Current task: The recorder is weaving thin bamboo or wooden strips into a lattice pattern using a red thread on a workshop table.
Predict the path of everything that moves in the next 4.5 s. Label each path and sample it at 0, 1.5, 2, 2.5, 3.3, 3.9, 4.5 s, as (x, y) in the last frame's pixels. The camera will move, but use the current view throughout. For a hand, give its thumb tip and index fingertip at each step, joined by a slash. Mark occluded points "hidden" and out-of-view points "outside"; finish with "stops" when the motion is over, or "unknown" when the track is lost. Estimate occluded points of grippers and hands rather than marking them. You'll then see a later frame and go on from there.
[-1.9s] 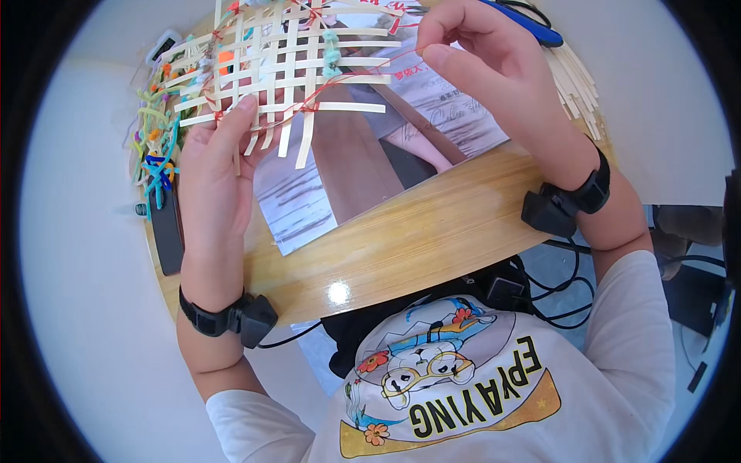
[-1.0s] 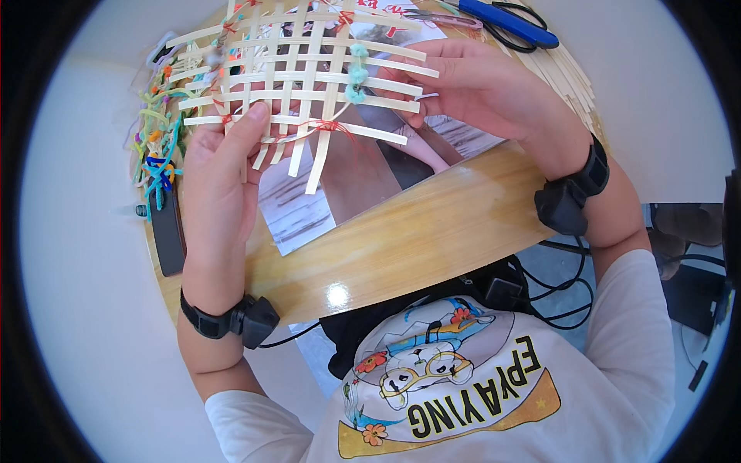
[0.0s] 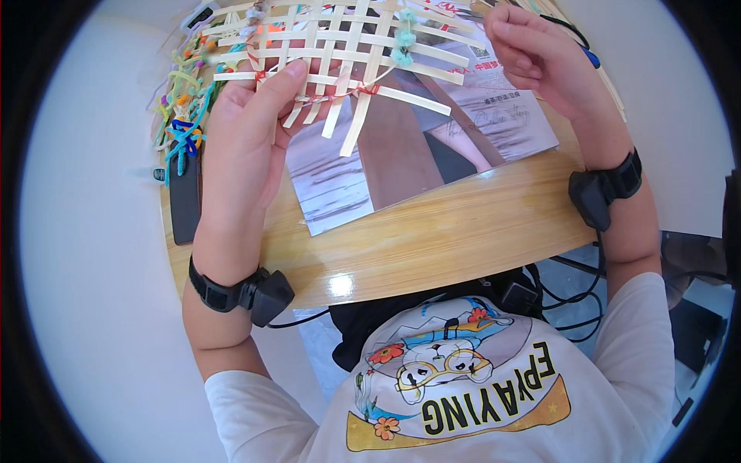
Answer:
woven bamboo lattice: (336, 44) (393, 69) (363, 78) (364, 75) (385, 101) (403, 109) (410, 114)
red thread: (434, 49) (427, 61) (393, 78) (384, 112) (448, 35) (448, 51) (429, 49)
left hand: (290, 61)/(312, 54) (383, 130)/(338, 60) (344, 94)/(327, 70) (338, 91)/(326, 65) (363, 135)/(368, 98) (372, 159)/(410, 127) (384, 146)/(409, 123)
right hand: (504, 27)/(499, 39) (450, 60)/(411, 78) (404, 109)/(385, 114) (423, 160)/(394, 161) (525, 58)/(499, 44) outside outside

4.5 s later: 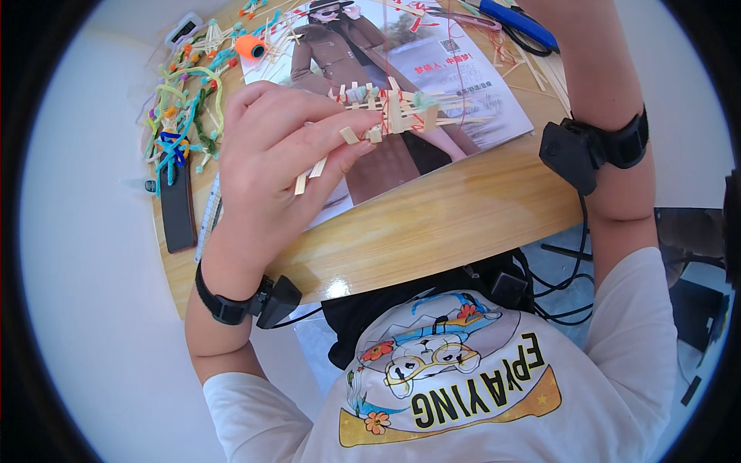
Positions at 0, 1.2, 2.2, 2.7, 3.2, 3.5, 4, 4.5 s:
woven bamboo lattice: (376, 113) (352, 112) (293, 74) (336, 99) (324, 100) (315, 96) (312, 96) (320, 105)
red thread: (386, 52) (323, 87) hidden hidden hidden hidden hidden hidden
left hand: (355, 146)/(374, 121) (305, 124)/(306, 85) (215, 71)/(237, 57) (267, 83)/(281, 72) (247, 84)/(266, 66) (232, 81)/(257, 68) (226, 80)/(251, 66) (238, 86)/(256, 67)
right hand: outside outside/(455, 1) outside outside outside (441, 5)/outside (419, 13)/(401, 8) (417, 0)/(402, 1)

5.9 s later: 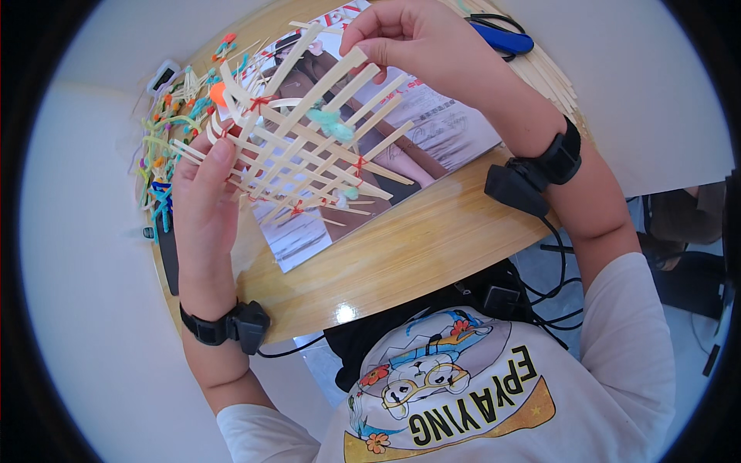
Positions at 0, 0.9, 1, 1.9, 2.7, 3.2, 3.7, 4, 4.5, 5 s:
woven bamboo lattice: (295, 150) (331, 168) (328, 163) (328, 146) (335, 161) (342, 172) (348, 177) (342, 176) (349, 169) (343, 167)
left hand: (215, 140)/(235, 120) (273, 146)/(294, 133) (270, 145)/(291, 130) (257, 127)/(282, 123) (272, 137)/(296, 127) (286, 147)/(308, 128) (293, 150)/(310, 134) (294, 150)/(312, 139) (298, 143)/(312, 128) (289, 149)/(270, 112)
right hand: (346, 56)/(337, 61) (324, 101)/(314, 102) (326, 99)/(315, 97) (361, 126)/(344, 97) (335, 152)/(313, 114) (332, 136)/(316, 121) (329, 139)/(319, 124) (330, 140)/(317, 125) (335, 115)/(309, 122) (331, 116)/(316, 123)

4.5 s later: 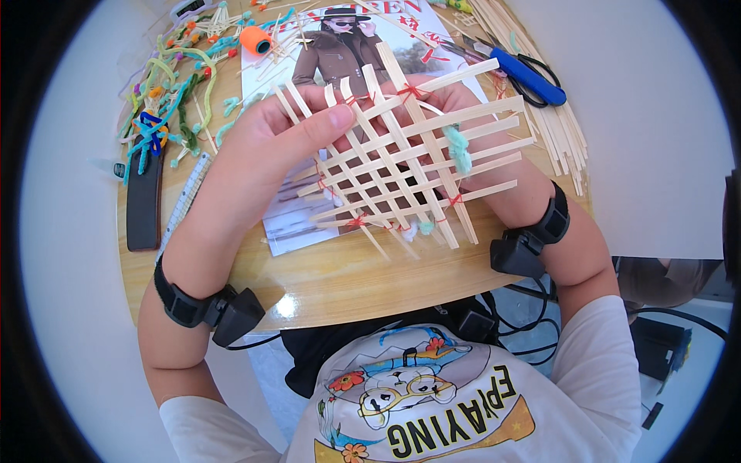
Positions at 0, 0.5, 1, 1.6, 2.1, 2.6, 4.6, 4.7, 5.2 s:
woven bamboo lattice: (388, 160) (378, 156) (375, 179) (370, 185) (333, 159) (333, 155) (349, 74) (349, 73) (333, 72)
red thread: hidden hidden hidden hidden hidden (263, 80) (374, 196) (385, 205) (380, 197)
left hand: (345, 114)/(351, 105) (333, 116)/(340, 66) (340, 133)/(355, 103) (335, 120)/(332, 113) (310, 84)/(301, 76) (145, 64)/(207, 26) (311, 118)/(327, 98) (317, 119)/(330, 99) (329, 125)/(328, 107)
right hand: (402, 99)/(364, 96) (388, 98)/(364, 101) (375, 122)/(358, 124) (362, 143)/(337, 120) (467, 27)/(348, 80) (396, 92)/(372, 86) (400, 331)/(392, 317) (407, 339)/(393, 328) (411, 338)/(405, 332)

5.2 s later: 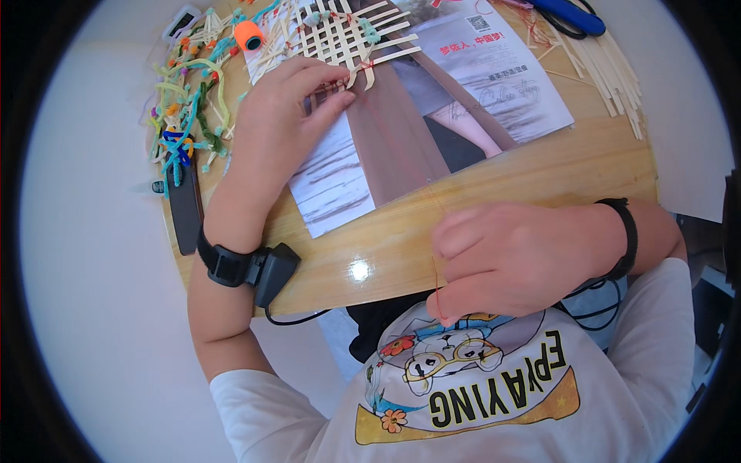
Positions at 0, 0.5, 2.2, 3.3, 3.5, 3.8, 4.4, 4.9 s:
woven bamboo lattice: (336, 41) (343, 41) hidden (353, 42) stops
right hand: (456, 316)/(450, 308) (443, 304)/(443, 294) (374, 359)/(345, 334) unknown

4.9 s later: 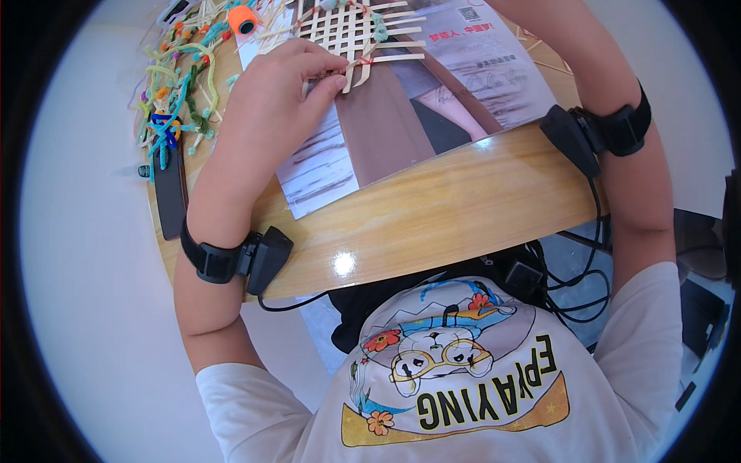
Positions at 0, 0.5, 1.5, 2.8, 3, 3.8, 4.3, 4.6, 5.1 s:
woven bamboo lattice: (342, 31) (346, 39) (350, 48) (352, 79) stops
red thread: hidden hidden (404, 167) (476, 194) (470, 169) (437, 66) (399, 51) (398, 82) (387, 101)
left hand: (341, 79)/(339, 69) (343, 87)/(342, 79) (363, 61)/(364, 63) (366, 117)/(362, 112) (370, 120)/(365, 112) (374, 115)/(365, 108) (372, 115)/(366, 110) (367, 114)/(365, 110) (372, 119)/(369, 111)
right hand: outside outside (411, 157)/(408, 156) (485, 188)/(481, 179) (480, 164)/(475, 150) (444, 55)/(441, 48) (416, 6)/(422, 5) (418, 49)/(418, 44) (394, 105)/(388, 89)

